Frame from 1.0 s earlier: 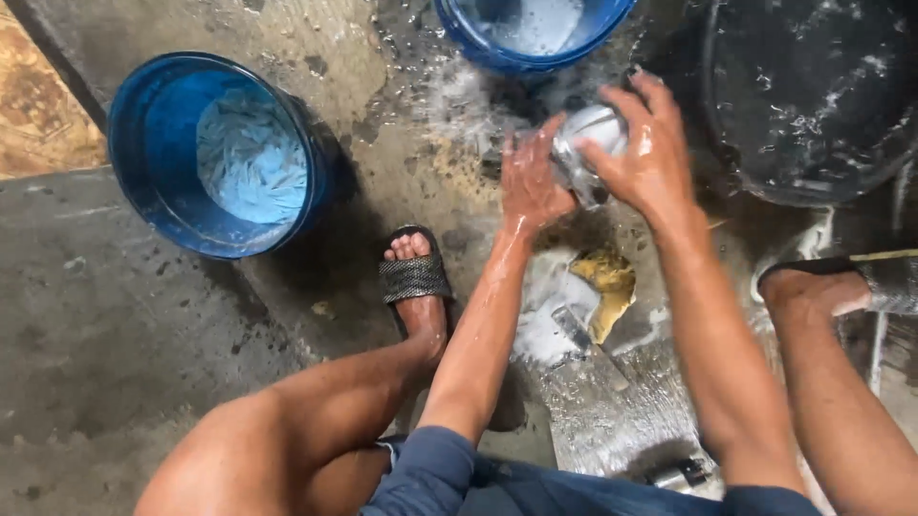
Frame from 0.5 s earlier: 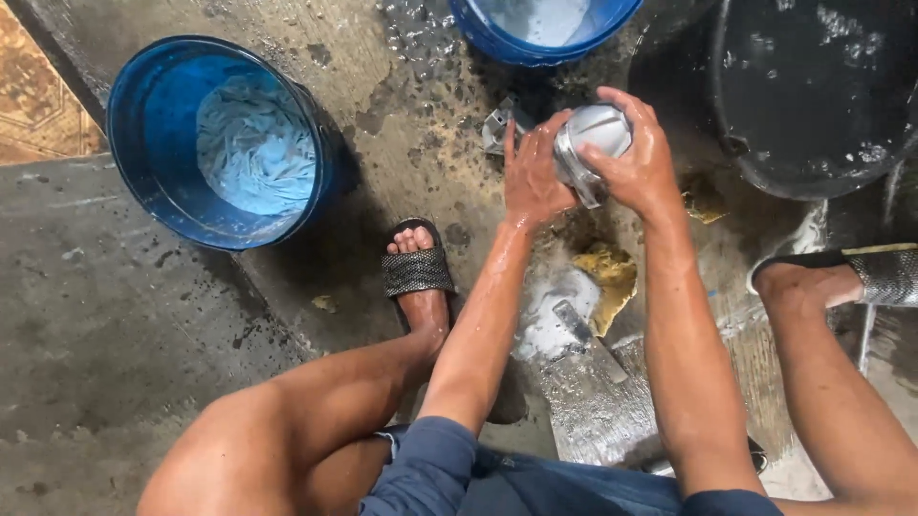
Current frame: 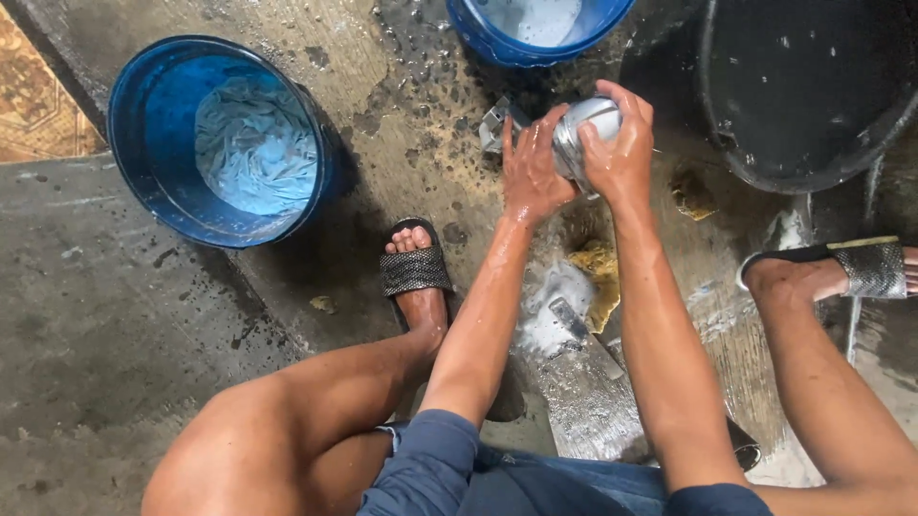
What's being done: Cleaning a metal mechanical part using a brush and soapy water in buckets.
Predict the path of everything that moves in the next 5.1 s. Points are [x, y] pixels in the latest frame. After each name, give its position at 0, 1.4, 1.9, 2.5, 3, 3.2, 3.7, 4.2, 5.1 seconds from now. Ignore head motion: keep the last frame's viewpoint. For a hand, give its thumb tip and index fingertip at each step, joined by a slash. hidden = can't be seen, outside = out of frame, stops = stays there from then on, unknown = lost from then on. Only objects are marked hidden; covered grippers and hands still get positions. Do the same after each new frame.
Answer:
silver metal housing: [584, 140] [563, 196] [568, 191] [567, 201] stops
left hand: [593, 168]/[565, 108] [564, 206]/[559, 158] [589, 206]/[581, 158] [519, 159]/[523, 129] [547, 140]/[527, 118] [509, 134]/[485, 114] [488, 132]/[476, 124] [454, 110]/[458, 99] [473, 122]/[472, 117]
right hand: [585, 130]/[595, 86] [798, 36]/[777, 94] [689, 167]/[651, 172] [764, 83]/[758, 84] [666, 138]/[630, 137] [795, 31]/[779, 33] [782, 45]/[739, 77] [769, 29]/[746, 36] [778, 19]/[768, 39]

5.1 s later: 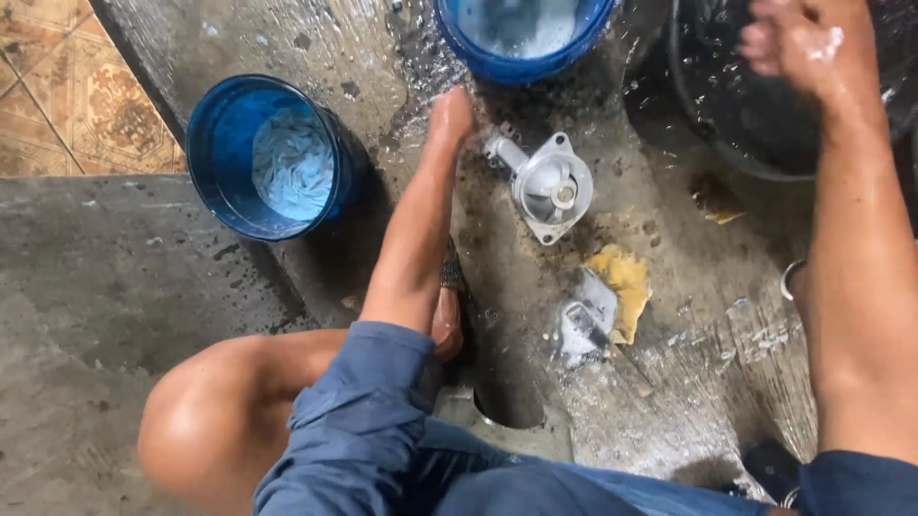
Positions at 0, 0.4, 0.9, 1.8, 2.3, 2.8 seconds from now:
silver metal housing: [552, 188] [552, 188] [552, 188] [552, 188] [553, 193] [529, 190]
left hand: [485, 129]/[484, 125] [484, 150]/[492, 136] [476, 111]/[490, 128] [483, 149]/[487, 140] [557, 201]/[547, 162] [497, 201]/[488, 156]
right hand: [763, 4]/[759, 25] [732, 41]/[693, 82] [809, 51]/[812, 57] [780, 89]/[780, 88] [617, 173]/[562, 173] [768, 79]/[762, 66]

